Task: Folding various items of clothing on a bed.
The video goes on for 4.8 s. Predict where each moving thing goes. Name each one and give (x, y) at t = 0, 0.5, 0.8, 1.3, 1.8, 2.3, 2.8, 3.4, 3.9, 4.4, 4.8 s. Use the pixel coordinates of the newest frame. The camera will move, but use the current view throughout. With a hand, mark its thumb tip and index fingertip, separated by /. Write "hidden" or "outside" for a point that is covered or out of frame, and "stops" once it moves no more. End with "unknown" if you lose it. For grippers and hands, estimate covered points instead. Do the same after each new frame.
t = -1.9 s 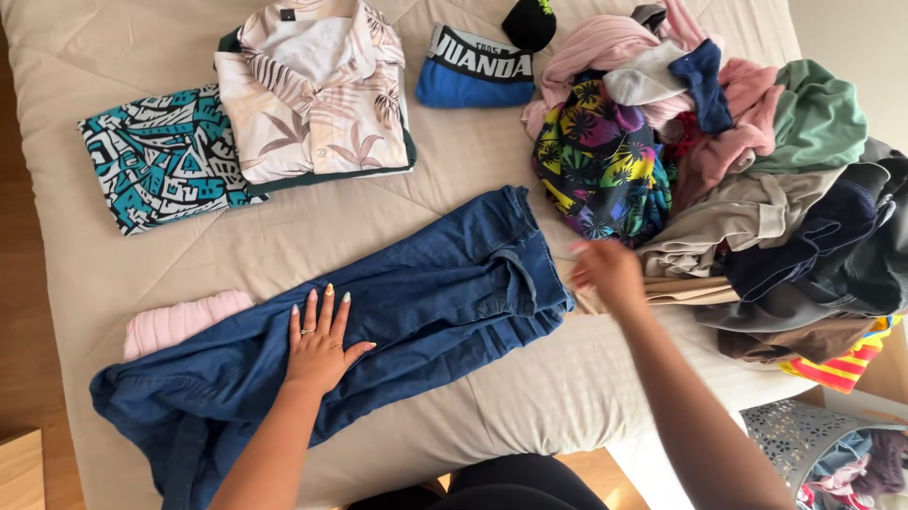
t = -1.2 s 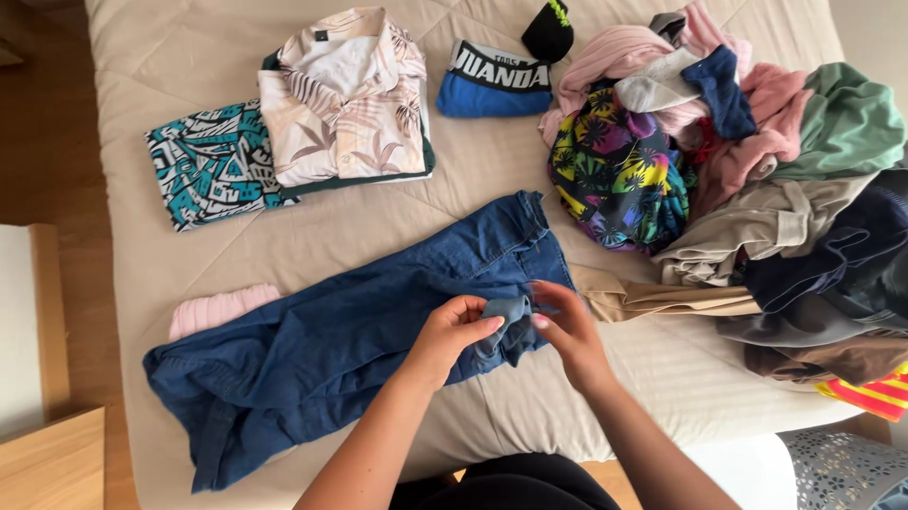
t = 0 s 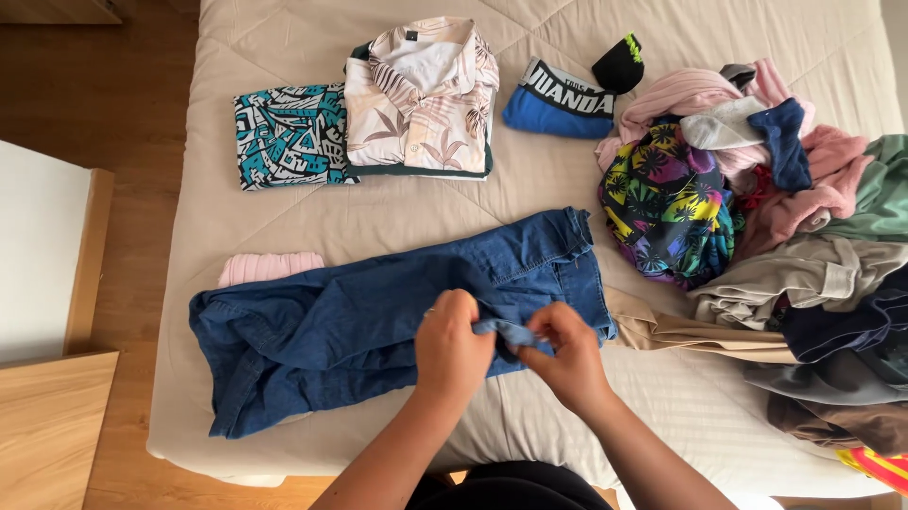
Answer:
blue denim shirt: (397, 319) (384, 324) (365, 329) (366, 320) (351, 338) (372, 339) (388, 298) (407, 300) (411, 297) (419, 301) (409, 294)
left hand: (481, 320)/(469, 319) (499, 327)/(486, 326) (487, 327)/(477, 321) (457, 326)/(440, 315) (476, 372)/(460, 356) (472, 318)/(469, 305) (477, 261)/(498, 254) (405, 239)/(385, 226) (216, 292)/(207, 300) (299, 323)/(293, 367) (240, 289)/(249, 291)
right hand: (519, 347)/(534, 328) (530, 339)/(542, 324) (555, 322)/(557, 287) (497, 335)/(509, 314) (538, 338)/(527, 290) (616, 296)/(616, 298) (526, 279)/(523, 270) (606, 261)/(612, 243) (594, 226)/(621, 234) (610, 218)/(623, 230) (594, 236)/(619, 235)

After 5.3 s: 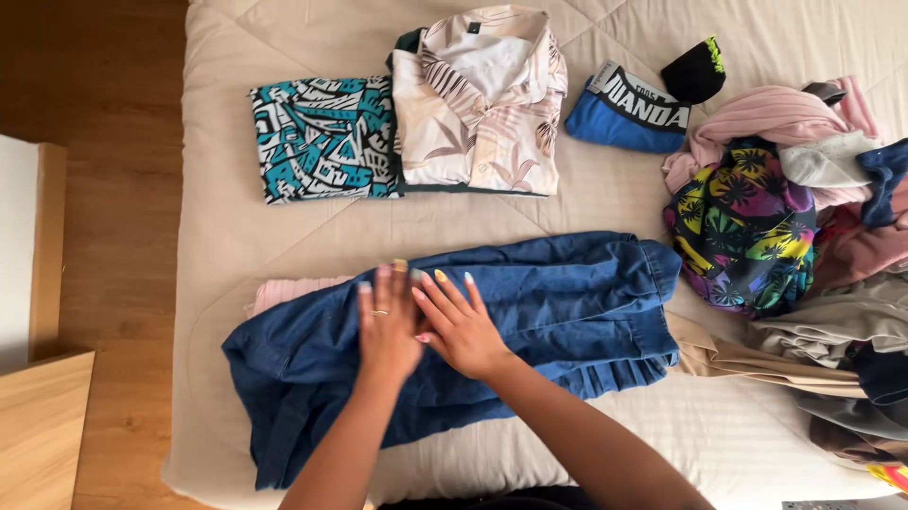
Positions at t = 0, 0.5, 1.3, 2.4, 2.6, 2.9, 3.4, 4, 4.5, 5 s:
blue denim shirt: (461, 340) (459, 340) (460, 335) (460, 365) (467, 368) (461, 371) (466, 360) (467, 359) (442, 356) (387, 378)
left hand: (428, 314)/(407, 277) (371, 314)/(324, 285) (371, 314)/(357, 275) (379, 377)/(346, 342) (307, 355)/(273, 340) (297, 364)/(276, 368) (311, 340)/(283, 342) (603, 326)/(596, 279) (490, 343)/(507, 319) (442, 426)/(422, 404)
right hand: (433, 331)/(430, 285) (589, 273)/(614, 234) (595, 294)/(577, 240) (606, 338)/(594, 321) (599, 358)/(589, 342) (471, 359)/(467, 314) (618, 284)/(630, 250) (697, 337)/(640, 311) (626, 327)/(551, 308) (540, 334)/(517, 314)

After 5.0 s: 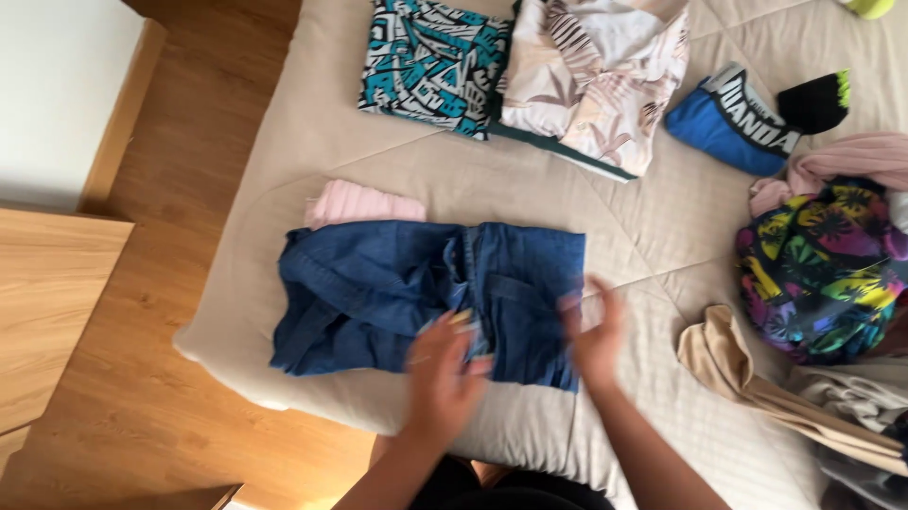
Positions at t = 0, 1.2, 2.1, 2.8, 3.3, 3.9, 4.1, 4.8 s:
blue denim shirt: (433, 300) (660, 355) (569, 335) (617, 282) (557, 327) (557, 303) stops
left hand: (478, 358)/(465, 331) (607, 396)/(612, 350) (558, 334)/(545, 292) (465, 285)/(516, 285) (508, 321)/(466, 278) (510, 244)/(484, 221) (543, 211)/(518, 175) (577, 207)/(561, 210)
right hand: (592, 307)/(570, 285) (786, 364)/(788, 367) (580, 331)/(617, 294) (612, 416)/(573, 363) (609, 354)/(656, 317) (591, 278)/(616, 261) (642, 255)/(663, 249) (633, 240)/(627, 245)

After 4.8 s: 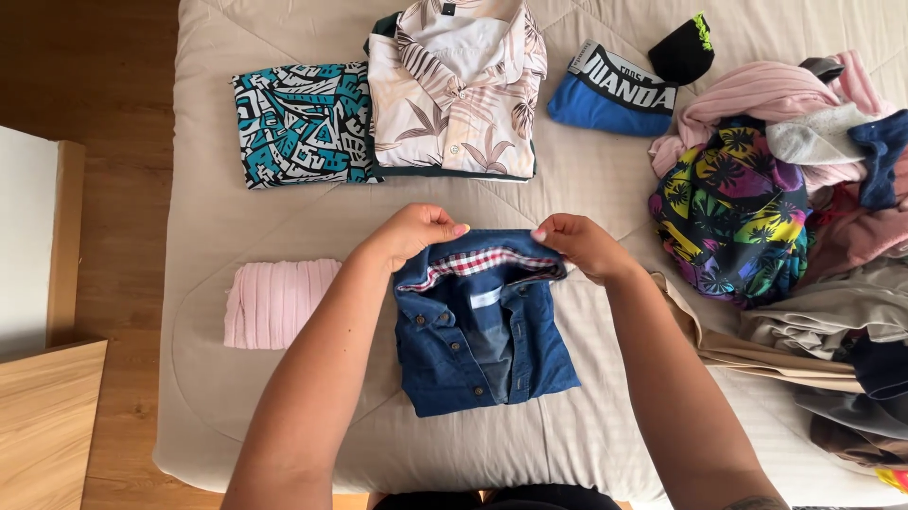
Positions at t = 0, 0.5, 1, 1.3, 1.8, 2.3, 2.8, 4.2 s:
blue denim shirt: (482, 323) (484, 320) (483, 312) (482, 316) (491, 318) (494, 322) (489, 307) (491, 102)
left hand: (465, 230)/(456, 235) (439, 234)/(435, 255) (429, 240)/(421, 230) (435, 337)/(448, 292) (488, 292)/(469, 276) (488, 267)/(496, 263) (509, 235)/(499, 230) (384, 127)/(393, 105)
right hand: (531, 243)/(531, 248) (551, 220)/(532, 211) (525, 236)/(530, 227) (507, 310)/(544, 313) (503, 322)/(515, 326) (468, 340)/(474, 291) (447, 392)/(444, 340) (539, 161)/(592, 81)

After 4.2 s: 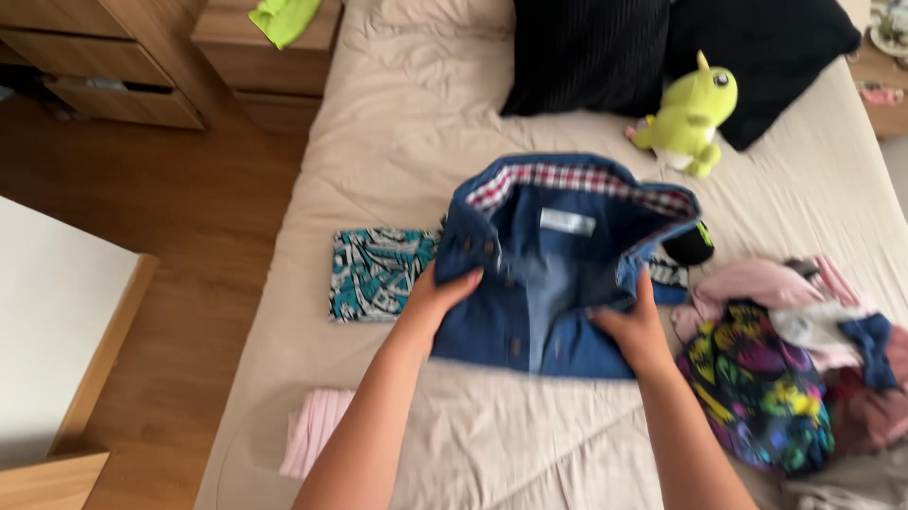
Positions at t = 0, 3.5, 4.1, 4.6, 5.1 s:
blue denim shirt: (553, 269) (514, 231) stops
navy blue sock: (870, 347) (870, 347) (870, 347) (854, 324) (613, 361)
left hand: (475, 280)/(475, 263) (676, 251)/(663, 215) (747, 509)/(721, 447) outside/(605, 495) (657, 473)/(645, 451)
right hand: (585, 315)/(624, 259) (600, 383)/(612, 361) (842, 364)/outside (869, 349)/(890, 348) (760, 354)/(797, 323)

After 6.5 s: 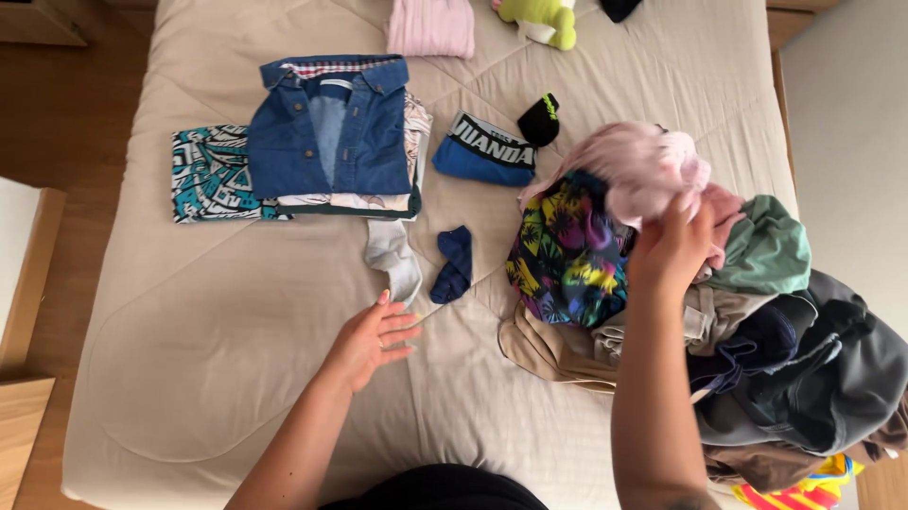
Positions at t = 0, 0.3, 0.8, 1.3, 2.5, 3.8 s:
pink ribbed pants: (645, 167) (455, 298) (227, 410) (334, 408) (282, 393) (290, 428)
left hand: (385, 298)/(401, 308) (389, 312)/(417, 318) (319, 465)/(324, 436) (219, 422)/(222, 416) outside outside
right hand: (687, 196)/(681, 195) (393, 479)/(369, 452) (273, 367)/(237, 383) (357, 410)/(344, 402) (372, 413)/(379, 391) (476, 468)/(500, 444)

